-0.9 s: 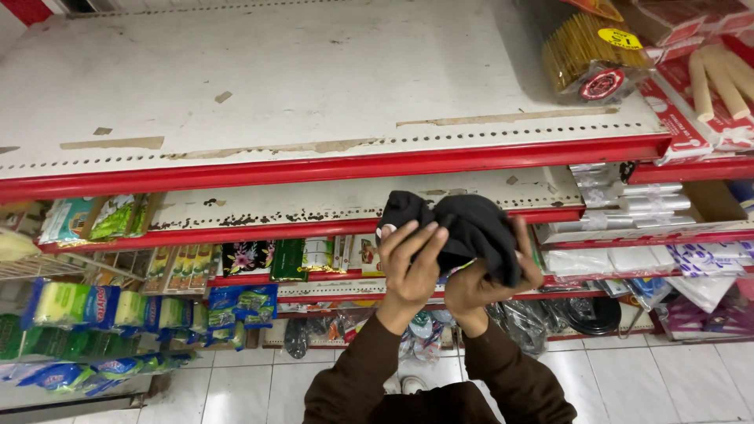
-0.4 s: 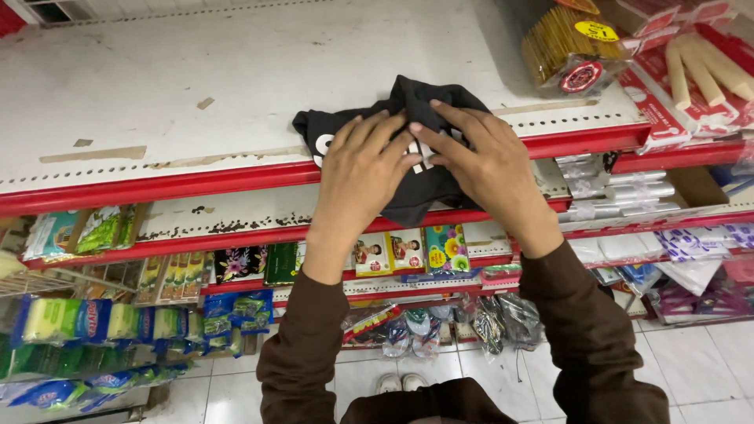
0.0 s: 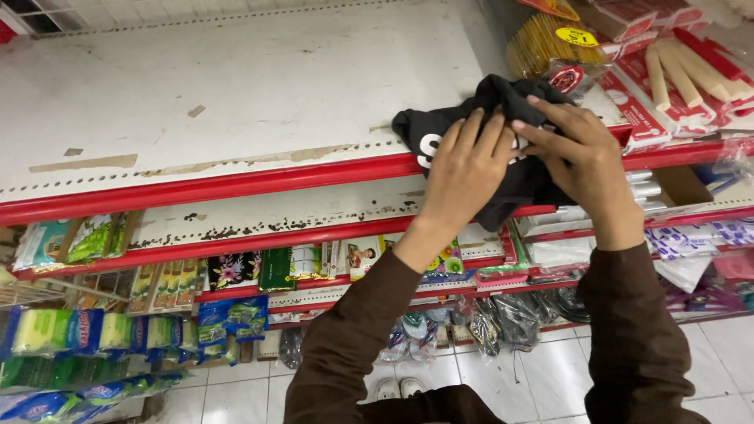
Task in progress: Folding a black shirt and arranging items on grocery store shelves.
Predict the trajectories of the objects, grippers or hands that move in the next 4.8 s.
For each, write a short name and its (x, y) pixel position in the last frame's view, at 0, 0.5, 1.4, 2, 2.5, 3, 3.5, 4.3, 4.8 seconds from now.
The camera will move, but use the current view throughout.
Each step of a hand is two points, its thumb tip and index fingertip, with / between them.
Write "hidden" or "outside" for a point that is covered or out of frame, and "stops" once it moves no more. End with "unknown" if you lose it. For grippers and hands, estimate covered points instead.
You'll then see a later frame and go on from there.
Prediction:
black shirt with white lettering: (501, 147) (431, 152) (552, 162) (569, 162) (540, 159) (405, 177) (408, 176) (164, 212) (2, 245)
left hand: (513, 144)/(500, 124) (444, 154)/(439, 137) (571, 152)/(576, 147) (582, 138)/(595, 111) (541, 149)/(542, 123) (388, 162)/(378, 132) (388, 151)/(379, 128) (136, 198)/(131, 169) outside
right hand: (528, 150)/(515, 128) (458, 149)/(447, 127) (593, 154)/(600, 137) (627, 115)/(627, 89) (572, 129)/(573, 104) (438, 141)/(419, 123) (399, 148)/(413, 114) (160, 198)/(141, 158) outside

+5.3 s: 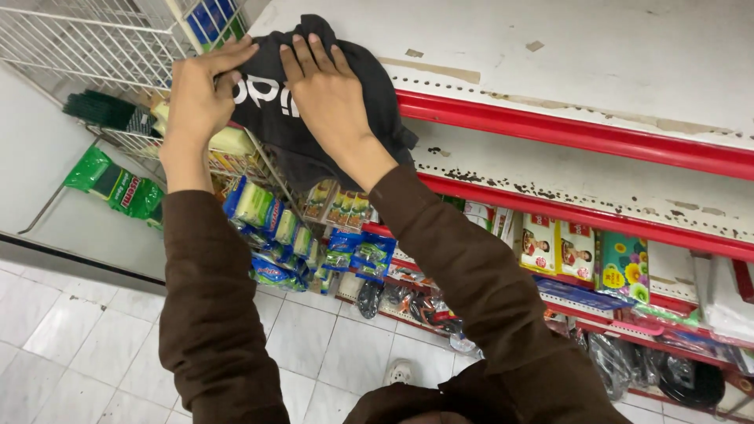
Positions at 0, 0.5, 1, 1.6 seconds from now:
black shirt with white lettering: (309, 106) (336, 109) (243, 106) (344, 91)
left hand: (226, 81)/(252, 43) (297, 93)/(315, 54) (184, 108)/(183, 61) (308, 58)/(316, 28)
right hand: (290, 80)/(288, 43) (373, 105)/(342, 71) (240, 105)/(222, 78) (561, 117)/(537, 86)

